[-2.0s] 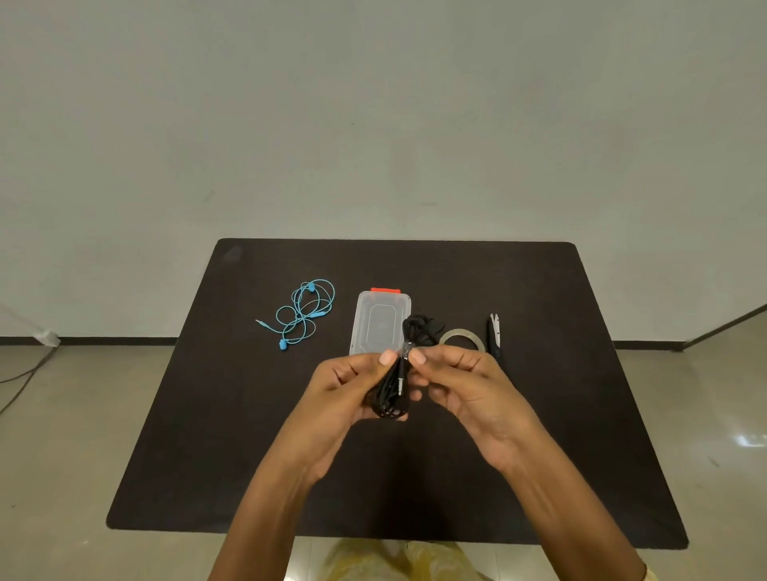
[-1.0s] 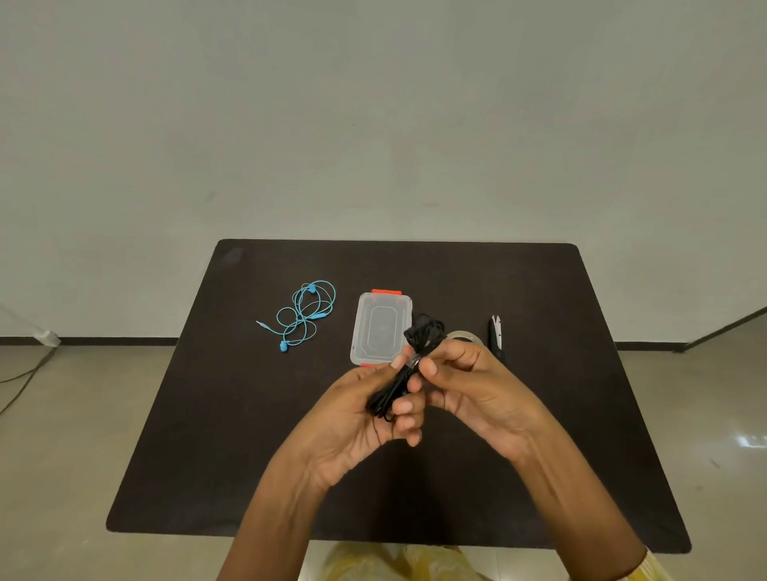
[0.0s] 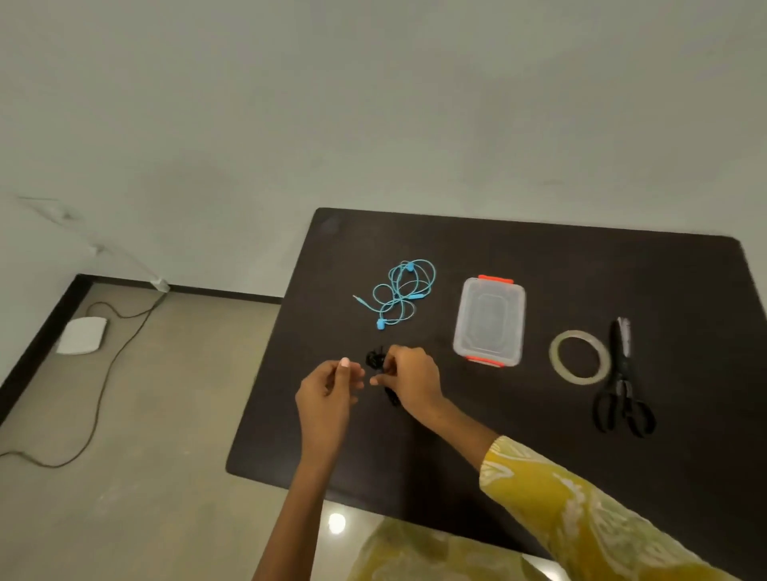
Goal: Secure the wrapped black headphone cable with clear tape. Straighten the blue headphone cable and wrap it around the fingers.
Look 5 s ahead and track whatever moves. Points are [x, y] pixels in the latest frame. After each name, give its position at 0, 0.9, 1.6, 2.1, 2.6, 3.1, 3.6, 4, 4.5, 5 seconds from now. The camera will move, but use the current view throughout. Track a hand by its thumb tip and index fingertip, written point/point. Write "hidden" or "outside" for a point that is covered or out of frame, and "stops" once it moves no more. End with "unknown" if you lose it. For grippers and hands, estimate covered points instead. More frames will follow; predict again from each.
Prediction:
bundled black earphones: [381, 365] [346, 379] stops
blue wired earphones: [399, 291] [400, 280] [419, 346] [481, 403] [510, 419] [510, 439] [540, 448] [538, 425] [495, 445] [560, 416]
left hand: [342, 360]/[359, 367] [307, 334]/[321, 345] [379, 382]/[381, 366] [460, 410]/[466, 404] [482, 421]/[482, 407] [487, 407]/[496, 403] [419, 373]/[430, 360] [406, 373]/[415, 354] [474, 384]/[490, 360] [431, 358]/[434, 340]
right hand: [371, 378]/[387, 365] [372, 317]/[382, 285] [424, 358]/[418, 345] [489, 404]/[487, 390] [510, 415]/[509, 399] [491, 421]/[488, 392] [534, 406]/[526, 393] [532, 395]/[527, 389] [500, 398]/[495, 389] [556, 391]/[550, 392]

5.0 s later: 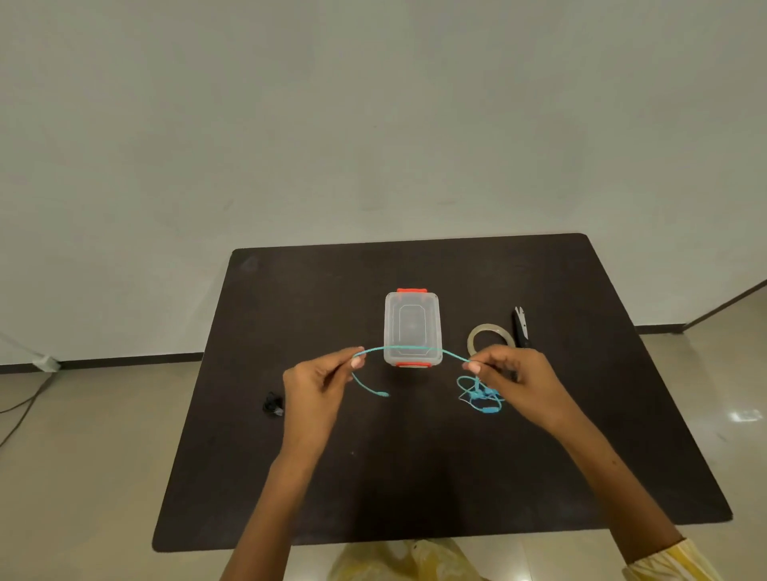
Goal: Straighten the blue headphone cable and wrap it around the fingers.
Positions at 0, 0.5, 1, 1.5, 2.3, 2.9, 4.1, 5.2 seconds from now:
blue wired earphones: [473, 386] [440, 403] [459, 391] [446, 393] [459, 381] [431, 387] [425, 366] [431, 380]
left hand: [360, 361]/[361, 344] [428, 371]/[438, 353] [384, 363]/[391, 343] [435, 371]/[443, 356] [366, 364]/[377, 319] [432, 353]/[432, 353] [392, 355]/[401, 353] [421, 347]/[420, 348]
right hand: [468, 367]/[464, 369] [432, 365]/[425, 365] [475, 379]/[467, 375] [444, 369]/[437, 369] [469, 373]/[464, 363] [450, 384]/[450, 371] [446, 371]/[441, 358] [452, 376]/[443, 356]

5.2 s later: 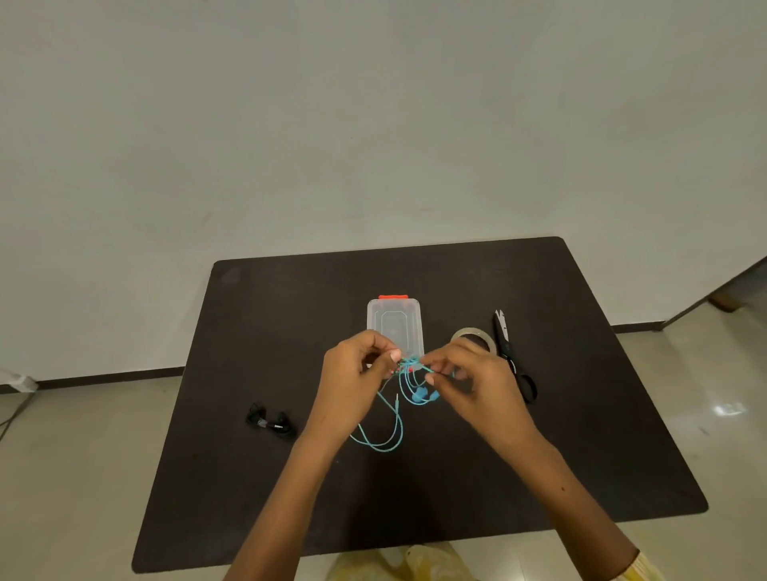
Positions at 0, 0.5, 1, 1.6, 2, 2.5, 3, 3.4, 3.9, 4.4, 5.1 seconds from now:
blue wired earphones: [407, 383] [407, 379] [399, 379] [402, 377] [399, 363] [416, 379] [411, 385] [415, 385] [404, 391] [407, 397] [390, 414]
left hand: [397, 350]/[396, 352] [383, 340]/[384, 346] [373, 342]/[376, 345] [378, 344]/[381, 347] [371, 332]/[373, 336] [356, 331]/[362, 335] [374, 336]/[378, 340] [365, 334]/[372, 336] [353, 333]/[359, 338] [333, 338]/[341, 341] [356, 345]/[362, 349]
right hand: [428, 378]/[419, 359] [422, 378]/[440, 371] [409, 386]/[418, 377] [424, 372]/[423, 360] [427, 358]/[426, 340] [477, 344]/[462, 341] [461, 361]/[458, 371] [447, 412]/[458, 374] [464, 403]/[458, 394] [498, 366]/[458, 405] [418, 422]/[400, 392]

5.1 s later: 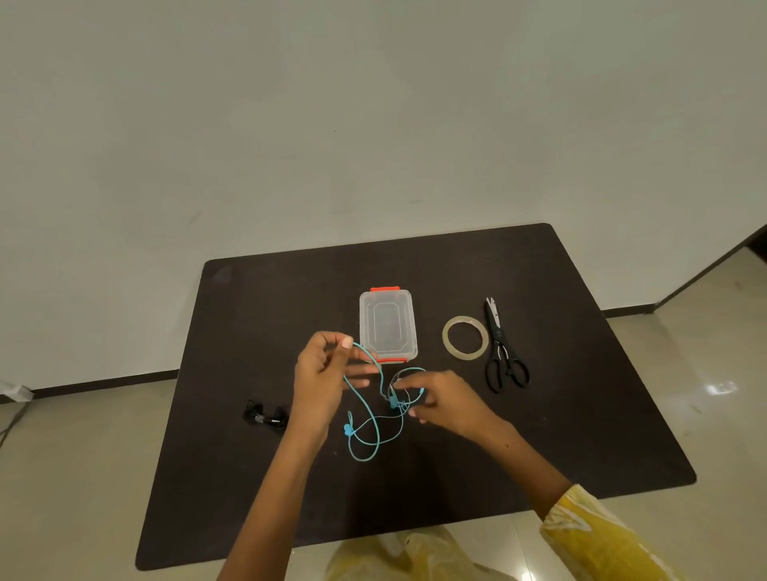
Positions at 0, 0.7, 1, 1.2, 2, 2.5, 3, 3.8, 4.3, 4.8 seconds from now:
blue wired earphones: [383, 404] [378, 403] [378, 411] [378, 417] [384, 410] [390, 418] [404, 400] [404, 400] [406, 402] [395, 401]
left hand: [347, 336]/[353, 341] [340, 340]/[346, 342] [313, 344]/[320, 343] [314, 362]/[323, 341] [349, 354]/[349, 317] [381, 340]/[389, 331] [351, 336]/[361, 319] [380, 341]/[386, 334] [389, 338]/[396, 333] [374, 345]/[387, 327]
right hand: [412, 410]/[393, 382] [385, 357]/[380, 355] [424, 359]/[419, 356] [419, 358]/[414, 355] [435, 352]/[430, 347] [414, 350]/[409, 343] [438, 350]/[429, 341] [431, 353]/[424, 342] [402, 362]/[398, 345] [418, 347]/[413, 344]

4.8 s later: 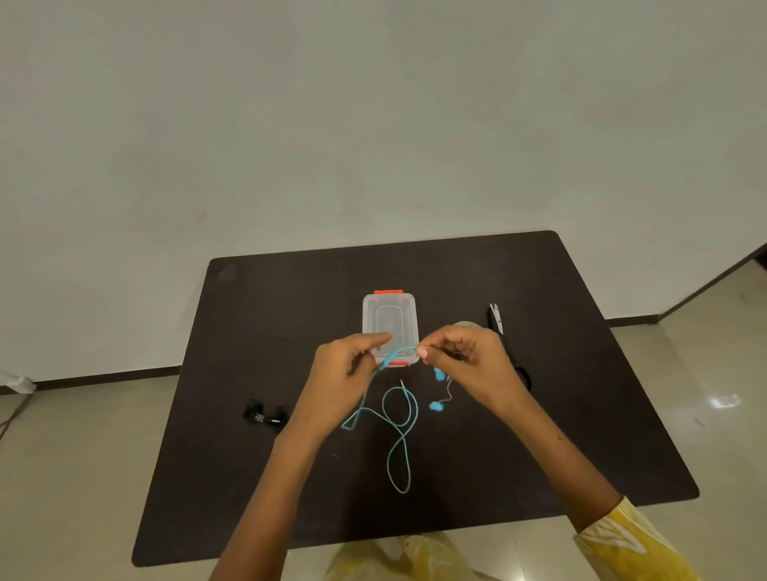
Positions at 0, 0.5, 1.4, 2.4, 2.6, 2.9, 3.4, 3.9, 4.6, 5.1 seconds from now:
blue wired earphones: [397, 405] [402, 401] [402, 406] [397, 405] [398, 407] [398, 405] [399, 408] [396, 425] [398, 409] [393, 406]
left hand: [377, 348]/[391, 330] [368, 340]/[374, 333] [396, 356]/[395, 345] [408, 356]/[404, 358] [407, 353]/[401, 359] [412, 360]/[410, 357] [375, 353]/[386, 352] [416, 381]/[414, 361] [387, 366]/[387, 353] [388, 359]/[389, 348]
right hand: [422, 351]/[417, 348] [444, 359]/[446, 350] [422, 361]/[420, 356] [423, 360]/[421, 353] [417, 361]/[420, 353] [423, 355]/[428, 346] [456, 369]/[456, 368] [431, 381]/[416, 366] [415, 371]/[405, 360] [424, 354]/[404, 343]

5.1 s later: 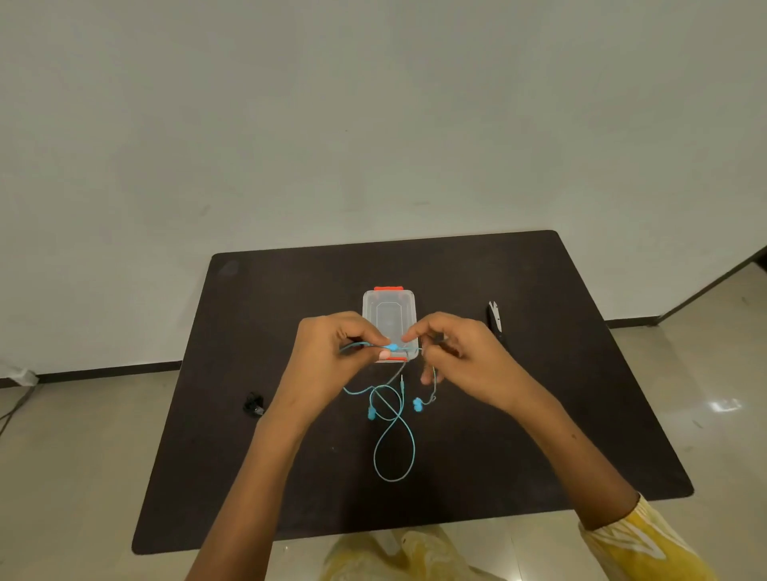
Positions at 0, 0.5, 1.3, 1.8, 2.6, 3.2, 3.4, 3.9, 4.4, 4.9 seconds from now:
blue wired earphones: [391, 398] [395, 400] [392, 397] [399, 418] [390, 408] [395, 417] [393, 421] [390, 417] [377, 406] [381, 396]
left hand: [387, 352]/[388, 341] [367, 343]/[369, 333] [337, 348]/[341, 330] [415, 367]/[420, 361] [362, 360]/[368, 353] [368, 408]/[372, 397] [365, 414]/[369, 401] [349, 405]/[356, 400] [365, 363]/[369, 359] [367, 367]/[374, 358]
right hand: [422, 347]/[402, 336] [418, 352]/[400, 355] [450, 368]/[451, 373] [421, 370]/[419, 372] [458, 379]/[454, 372] [406, 372]/[415, 373] [393, 382]/[411, 365] [400, 385]/[405, 375] [385, 371]/[385, 361] [379, 355]/[371, 350]

